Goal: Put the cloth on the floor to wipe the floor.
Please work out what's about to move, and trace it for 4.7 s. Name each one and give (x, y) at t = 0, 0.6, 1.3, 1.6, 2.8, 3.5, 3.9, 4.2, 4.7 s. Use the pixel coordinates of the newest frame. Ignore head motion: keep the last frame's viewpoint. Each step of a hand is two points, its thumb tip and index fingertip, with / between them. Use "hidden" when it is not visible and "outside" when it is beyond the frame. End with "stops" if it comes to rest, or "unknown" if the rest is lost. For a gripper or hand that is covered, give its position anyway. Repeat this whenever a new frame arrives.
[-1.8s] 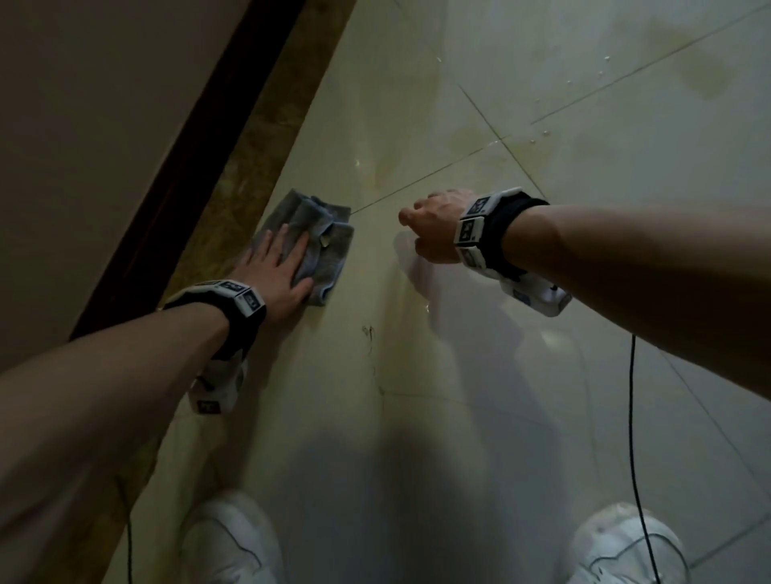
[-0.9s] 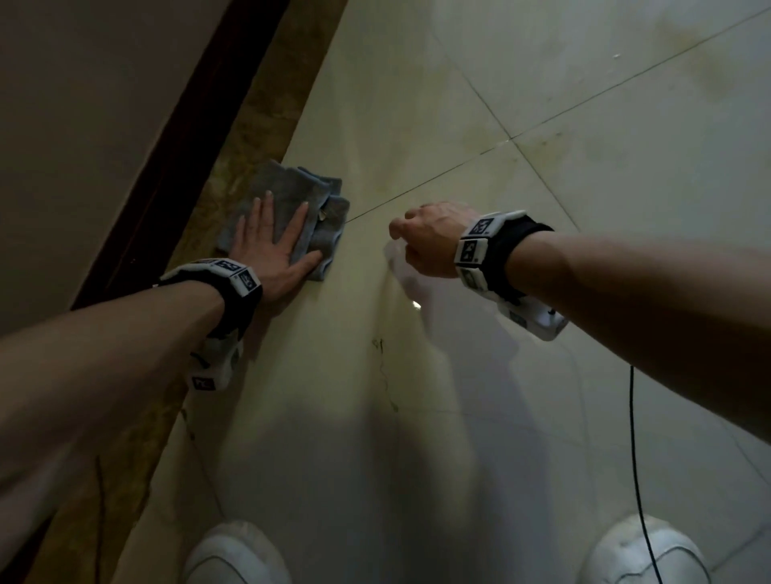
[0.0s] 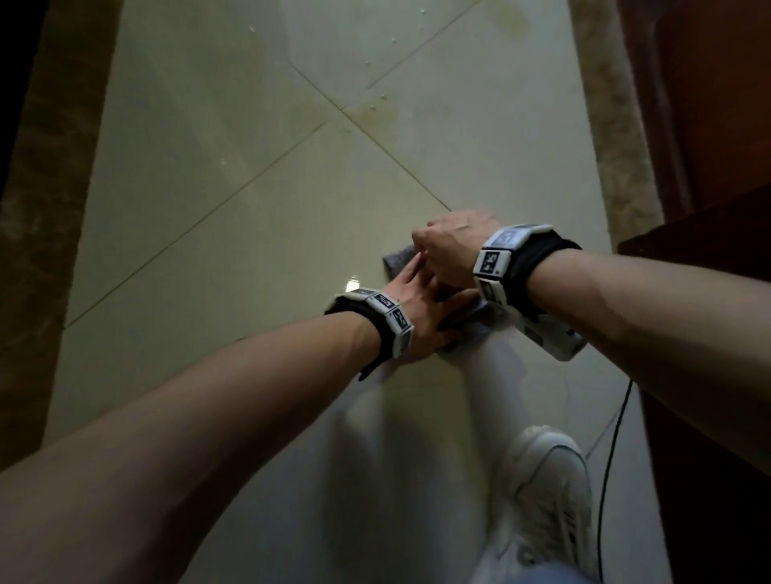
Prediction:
gray folded cloth: (440, 293) (245, 206) (198, 207) (322, 188) (516, 232) (508, 209) (525, 298) (488, 280) (490, 343)
left hand: (455, 334)/(468, 292) (284, 236)/(262, 185) (252, 227)/(202, 185) (366, 215)/(338, 165) (536, 281)/(546, 232) (524, 254)/(532, 206) (514, 338)/(538, 295) (477, 325)/(501, 277) (457, 385)/(501, 357)
right hand: (424, 249)/(421, 245) (316, 224)/(307, 206) (314, 224)/(304, 209) (416, 249)/(425, 253) (570, 278)/(572, 274) (562, 249)/(566, 237) (551, 243)/(552, 230) (543, 243)/(546, 234) (515, 228)/(518, 218)

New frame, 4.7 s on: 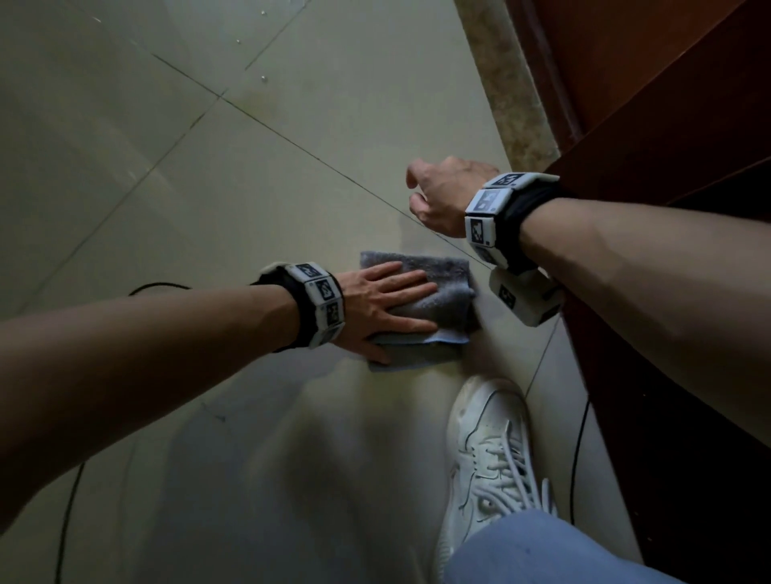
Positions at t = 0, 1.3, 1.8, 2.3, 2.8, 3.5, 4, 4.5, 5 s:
gray folded cloth: (417, 307) (300, 122) (182, 162) (57, 212) outside outside outside outside outside
left hand: (393, 355)/(432, 318) (334, 161)/(321, 108) (233, 198)/(201, 139) (125, 243)/(78, 187) (34, 280)/outside (52, 273)/outside (6, 279)/outside (8, 251)/outside (82, 219)/(10, 180)
right hand: (414, 189)/(419, 180) (387, 195)/(405, 191) (233, 187)/(251, 175) (149, 218)/(167, 202) (55, 235)/(81, 214) (139, 194)/(160, 179) (109, 175)/(126, 163) (96, 176)/(117, 165) (161, 150)/(180, 139)

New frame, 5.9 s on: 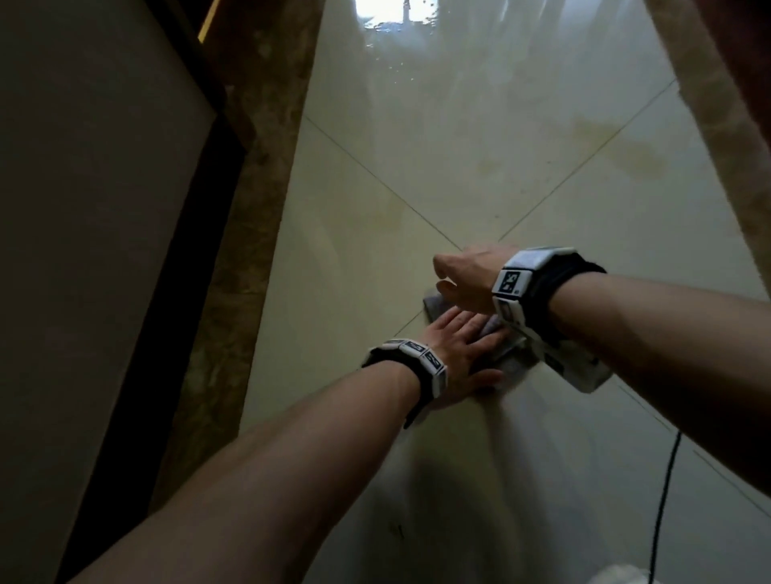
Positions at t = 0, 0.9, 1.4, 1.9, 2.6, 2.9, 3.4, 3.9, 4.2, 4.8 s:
gray folded cloth: (479, 337) (360, 270) (349, 271) (347, 258) (348, 254) (339, 249) (449, 236) (376, 218) (411, 219) (485, 233)
left hand: (501, 371)/(501, 328) (412, 295)/(388, 253) (368, 308)/(359, 264) (367, 289)/(344, 262) (375, 282)/(356, 248) (391, 275)/(346, 240) (478, 273)/(468, 233) (395, 244)/(371, 207) (442, 256)/(420, 215) (490, 270)/(493, 237)
right hand: (440, 280)/(449, 271) (384, 242)/(389, 238) (359, 262)/(349, 251) (317, 172)/(331, 174) (381, 141)/(392, 142) (363, 157)/(372, 149) (446, 172)/(451, 169) (438, 189)/(446, 192) (462, 165)/(472, 169) (445, 163)/(455, 167)

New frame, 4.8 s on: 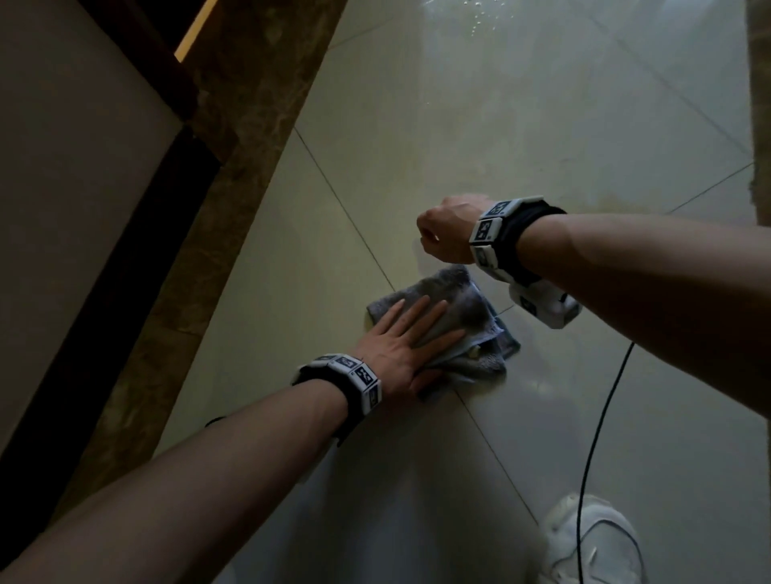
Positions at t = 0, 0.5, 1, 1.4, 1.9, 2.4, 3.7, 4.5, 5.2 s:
gray folded cloth: (443, 331) (306, 271) (411, 288) (543, 369) (471, 255) (640, 389) (297, 270) (482, 275) (519, 230)
left hand: (441, 372)/(458, 329) (319, 298)/(314, 258) (443, 328)/(433, 275) (533, 426)/(560, 379) (495, 291)/(485, 246) (637, 446)/(637, 394) (325, 307)/(311, 255) (500, 322)/(504, 268) (522, 259)/(525, 221)
right hand: (422, 232)/(436, 235) (387, 235)/(399, 236) (466, 220)/(479, 219) (557, 257)/(571, 263) (588, 243)/(604, 250) (596, 245)/(608, 251) (361, 237)/(376, 237) (554, 232)/(568, 239) (646, 268)/(670, 286)

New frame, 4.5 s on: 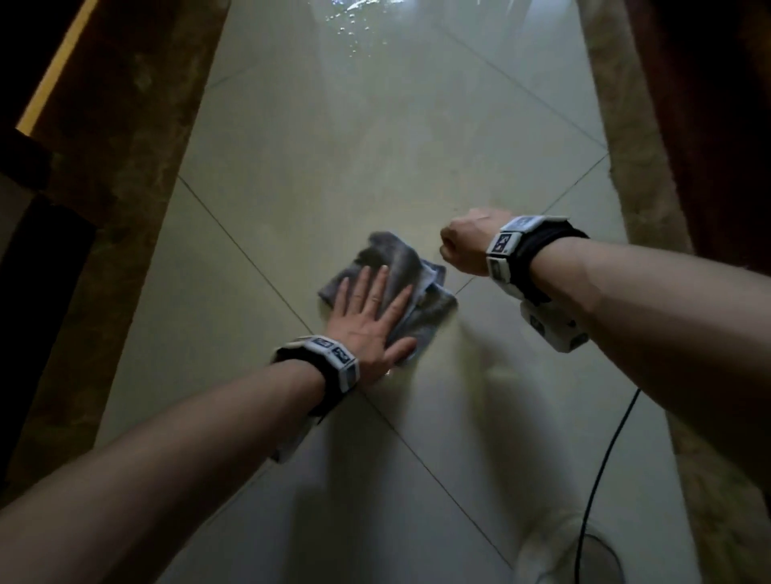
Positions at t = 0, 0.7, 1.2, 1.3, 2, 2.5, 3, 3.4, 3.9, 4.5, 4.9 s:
gray folded cloth: (389, 296) (416, 246) (544, 345) (560, 380) (445, 229) (559, 357) (470, 223) (577, 332) (544, 247) (601, 401) (541, 282)
left hand: (414, 340)/(409, 285) (424, 274)/(421, 237) (551, 402)/(560, 353) (551, 431)/(567, 385) (462, 263)/(452, 219) (547, 397)/(568, 354) (485, 260)/(476, 216) (577, 387)/(591, 339) (545, 284)/(542, 241) (564, 446)/(591, 414) (522, 319)/(530, 287)
right hand: (446, 244)/(461, 248) (532, 263)/(554, 275) (558, 259)/(574, 277) (556, 262)/(574, 283) (547, 268)/(566, 290) (531, 253)/(545, 272) (562, 266)/(574, 287) (607, 265)/(615, 282) (661, 341)/(670, 368) (641, 321)/(652, 348) (645, 324)/(660, 350)

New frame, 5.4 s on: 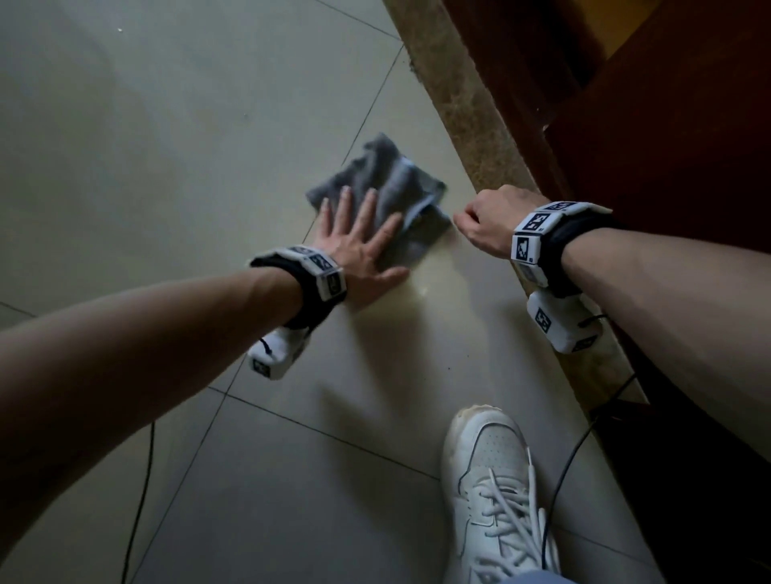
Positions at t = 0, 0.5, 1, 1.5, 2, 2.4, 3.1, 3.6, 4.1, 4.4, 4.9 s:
gray folded cloth: (378, 205) (336, 356) (366, 393) (452, 328) (231, 178) (132, 205) (4, 280) outside (102, 272) outside (215, 272)
left hand: (405, 268)/(397, 212) (290, 410)/(338, 367) (345, 419)/(393, 403) (438, 349)/(461, 327) (248, 201)/(239, 157) (156, 225)/(138, 182) (54, 307)/(9, 254) (26, 257)/outside (135, 304)/(105, 247) outside (234, 322)/(226, 253)
right hand: (459, 212)/(481, 233) (396, 202)/(423, 218) (387, 223)/(412, 235) (416, 228)/(434, 240) (366, 226)/(391, 239) (193, 212)/(226, 219) (53, 274)/(95, 270) (92, 266)/(131, 269) (105, 244)/(147, 248) (46, 261)/(94, 264) (92, 212)/(147, 216)

